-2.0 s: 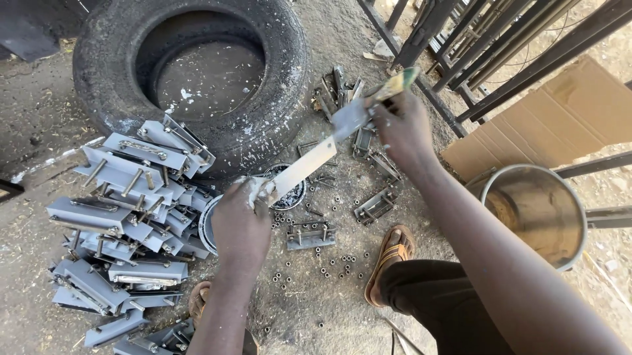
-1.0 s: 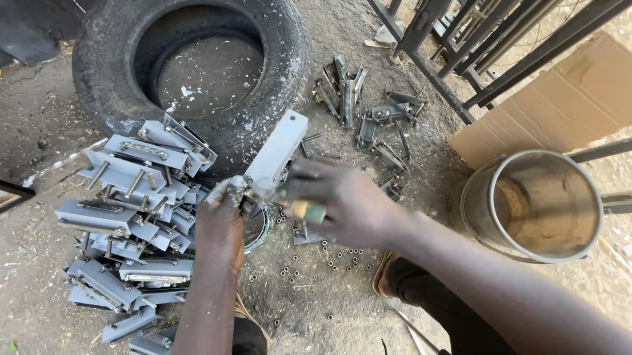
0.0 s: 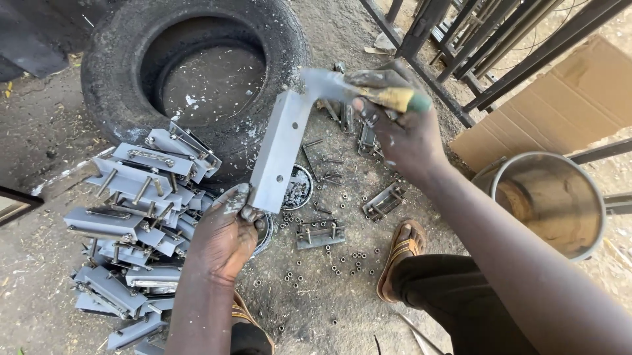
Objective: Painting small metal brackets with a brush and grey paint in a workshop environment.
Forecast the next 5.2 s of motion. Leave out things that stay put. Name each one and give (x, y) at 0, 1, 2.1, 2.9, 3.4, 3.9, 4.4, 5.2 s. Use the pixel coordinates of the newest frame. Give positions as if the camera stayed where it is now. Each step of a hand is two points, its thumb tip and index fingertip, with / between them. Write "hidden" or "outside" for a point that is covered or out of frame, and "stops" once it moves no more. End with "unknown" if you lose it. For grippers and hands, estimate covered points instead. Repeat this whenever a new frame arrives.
paintbrush with yellow and green handle: (363, 94) (348, 133) (300, 197) (321, 182) (245, 220) (250, 212) (268, 219) (313, 129)
metal angle bracket with holes: (279, 151) (274, 175) (282, 186) (195, 165) (134, 176) (90, 183) (126, 163) (212, 166)
left hand: (244, 193)/(250, 192) (247, 214)/(248, 202) (282, 209)/(281, 210) (174, 198)/(185, 205) (123, 212)/(136, 219) (87, 219)/(95, 234) (108, 205)/(121, 204) (187, 195)/(203, 196)
right hand: (355, 119)/(349, 103) (347, 157)/(337, 148) (306, 201)/(302, 196) (305, 190)/(308, 180) (243, 219)/(249, 221) (248, 212)/(257, 214) (268, 217)/(272, 217) (326, 123)/(320, 127)

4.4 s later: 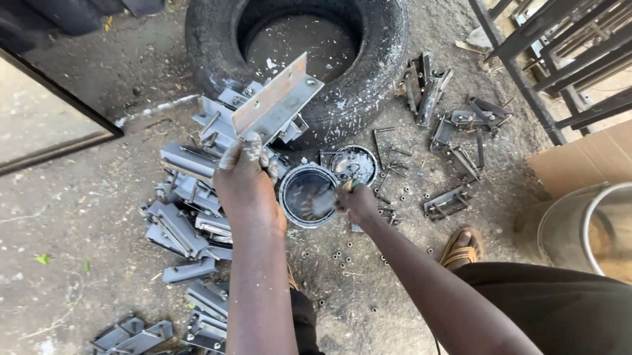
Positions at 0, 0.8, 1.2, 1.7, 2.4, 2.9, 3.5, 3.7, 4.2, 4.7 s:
paintbrush with yellow and green handle: (336, 194) (431, 108) (428, 127) (438, 115) (477, 100) (487, 100) (446, 113) (432, 118) (417, 127) (423, 129)
metal angle bracket with holes: (278, 102) (339, 124) (391, 147) (382, 139) (382, 134) (380, 133) (387, 154) (378, 160) stops
left hand: (250, 139)/(266, 140) (309, 148)/(322, 152) (362, 158)/(359, 157) (346, 163)/(353, 165) (341, 157)/(353, 168) (339, 157)/(348, 162) (341, 153)/(331, 148) (329, 150)/(324, 148) (337, 149)/(342, 165) (335, 153)/(343, 168)
right hand: (338, 193)/(338, 194) (448, 105)/(439, 108) (440, 111)/(432, 117) (448, 103)/(439, 108) (485, 93)/(476, 97) (489, 101)/(479, 100) (448, 122)/(442, 108) (431, 129)/(426, 116) (432, 135)/(421, 120) (425, 132)/(423, 123)

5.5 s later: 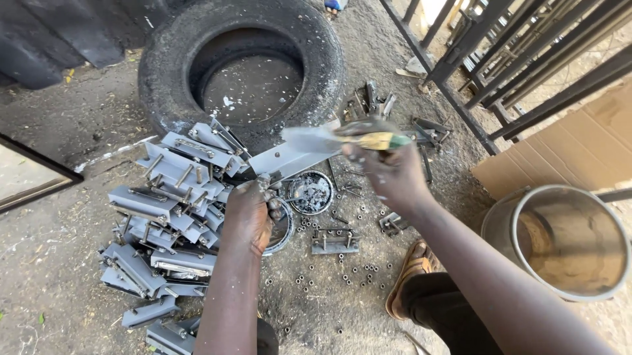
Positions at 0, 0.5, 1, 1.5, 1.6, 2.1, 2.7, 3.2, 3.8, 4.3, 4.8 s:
paintbrush with yellow and green handle: (346, 140) (389, 107) (380, 117) (381, 119) (355, 143) (382, 127) (357, 135) (368, 129) (358, 133) (391, 116) (341, 133)
metal angle bracket with holes: (293, 156) (298, 149) (298, 150) (303, 155) (308, 157) (299, 158) (298, 153) (300, 150) (302, 155) (297, 153) (306, 184)
left hand: (268, 182)/(274, 191) (266, 181)/(269, 188) (275, 178)/(276, 185) (273, 178)/(281, 186) (276, 175)/(285, 182) (250, 188)/(258, 189) (256, 179)/(263, 170) (262, 171)/(272, 167) (264, 171)/(269, 163) (260, 178)/(261, 169) (284, 193)/(282, 194)
right hand: (346, 142)/(350, 127) (384, 116)/(384, 104) (381, 129)/(381, 112) (374, 138)/(372, 121) (354, 153)/(351, 136) (376, 143)/(376, 129) (364, 129)/(363, 122) (376, 125)/(376, 118) (358, 133)/(358, 128) (394, 114)/(393, 108) (346, 136)/(344, 128)

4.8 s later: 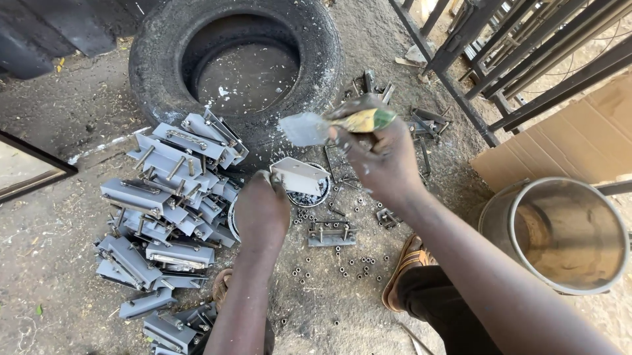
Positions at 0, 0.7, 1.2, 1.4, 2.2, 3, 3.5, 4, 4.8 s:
paintbrush with yellow and green handle: (334, 124) (293, 155) (299, 164) (298, 148) (316, 126) (364, 135) (366, 132) (362, 181) (346, 189)
metal angle bracket with holes: (300, 177) (291, 178) (294, 181) (300, 183) (296, 173) (294, 160) (283, 166) (269, 152) (290, 160)
left hand: (277, 187)/(276, 187) (273, 184)/(274, 189) (269, 181)/(273, 189) (270, 182)/(275, 188) (289, 183)/(284, 190) (248, 187)/(256, 159) (241, 170)/(257, 166) (252, 182)/(259, 182) (259, 186)/(271, 181)
right hand: (338, 128)/(337, 119) (300, 162)/(294, 151) (305, 168)/(300, 159) (298, 158)/(296, 148) (326, 136)/(323, 131) (368, 124)/(365, 129) (360, 127)/(360, 128) (358, 189)/(364, 188) (350, 198)/(351, 201)

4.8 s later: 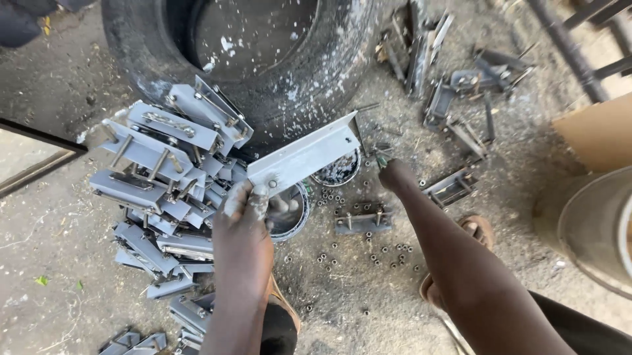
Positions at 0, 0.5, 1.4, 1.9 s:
paintbrush with yellow and green handle: (382, 163) (487, 110) (425, 168) (396, 158)
metal angle bracket with holes: (303, 155) (332, 168) (306, 205) (308, 207)
long metal bolt: (379, 152) (426, 112) (400, 168) (383, 153)
left hand: (260, 195)/(277, 185) (260, 189)/(263, 154) (274, 215)/(276, 190) (288, 222)/(279, 204)
right hand: (387, 173)/(388, 176) (470, 120)/(461, 120) (423, 181)/(426, 172) (391, 162)/(394, 170)

